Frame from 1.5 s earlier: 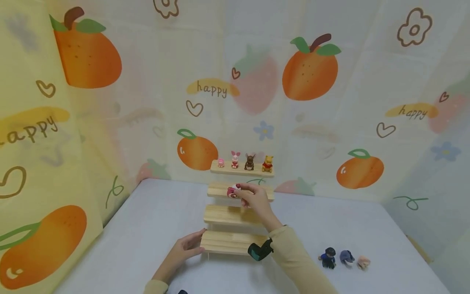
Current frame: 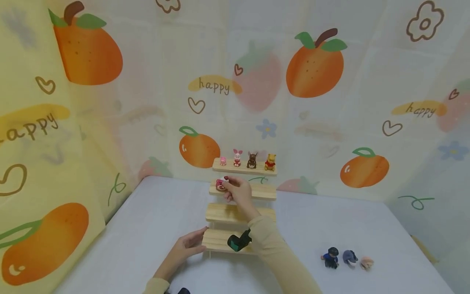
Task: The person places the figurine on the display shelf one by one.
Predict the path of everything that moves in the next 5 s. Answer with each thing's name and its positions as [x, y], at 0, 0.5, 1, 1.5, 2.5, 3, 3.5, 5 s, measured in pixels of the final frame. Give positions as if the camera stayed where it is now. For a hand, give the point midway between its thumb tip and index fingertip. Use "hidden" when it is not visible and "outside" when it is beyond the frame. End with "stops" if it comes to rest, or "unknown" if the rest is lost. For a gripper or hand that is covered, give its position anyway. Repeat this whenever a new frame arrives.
blue and black person figurine: [331, 258] [331, 258] [331, 258] [331, 258] [331, 258] [332, 258] [331, 258] [312, 218]
right hand: [220, 179] [221, 181] [222, 183] [230, 188] [324, 241] [326, 251] [327, 254] [308, 213]

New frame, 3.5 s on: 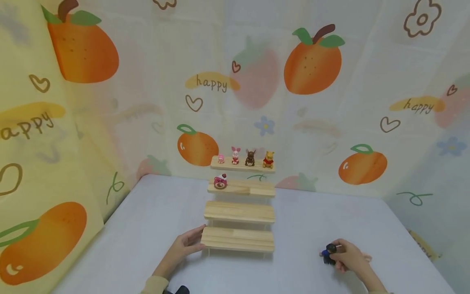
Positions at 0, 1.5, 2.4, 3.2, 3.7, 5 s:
blue and black person figurine: [329, 254] [309, 214] [297, 201] [282, 193] [266, 188] [243, 183]
right hand: [325, 251] [306, 210] [294, 197] [280, 189] [265, 185] [239, 178]

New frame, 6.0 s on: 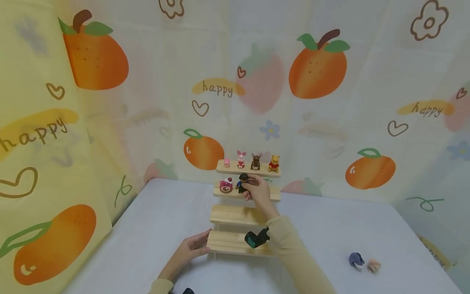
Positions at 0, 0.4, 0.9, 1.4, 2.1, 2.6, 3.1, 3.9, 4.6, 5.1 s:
gray-blue donkey figurine: [356, 261] [356, 261] [356, 261] [356, 261] [356, 261] [356, 261] [356, 259] [354, 252] [323, 218] [288, 199]
right hand: [239, 179] [240, 181] [246, 189] [270, 200] [339, 227] [352, 256] [351, 261] [345, 253] [316, 218] [283, 199]

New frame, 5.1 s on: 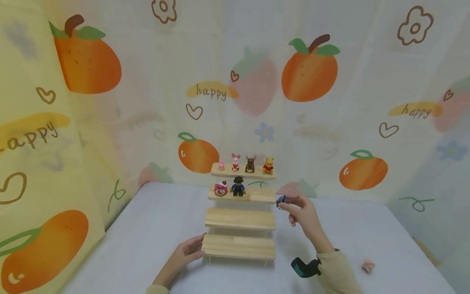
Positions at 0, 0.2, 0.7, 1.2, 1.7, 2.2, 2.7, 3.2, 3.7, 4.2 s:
gray-blue donkey figurine: [282, 201] [269, 195] [257, 191] [254, 190] stops
small peach figurine: [368, 266] [368, 266] [368, 266] [368, 266] [368, 266] [368, 266] [368, 266] [368, 266] [367, 262] [348, 247]
right hand: [277, 201] [265, 194] [252, 189] [249, 188] [249, 187] [262, 192] [319, 216] [359, 247] [360, 258] [342, 243]

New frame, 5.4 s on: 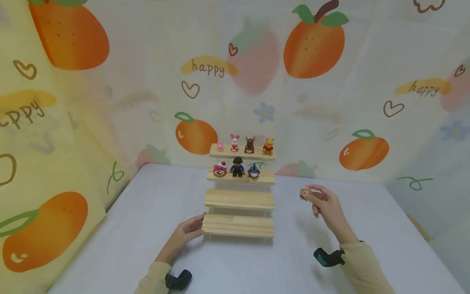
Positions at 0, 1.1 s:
small peach figurine: [305, 194] [271, 172]
right hand: [300, 190] [266, 170]

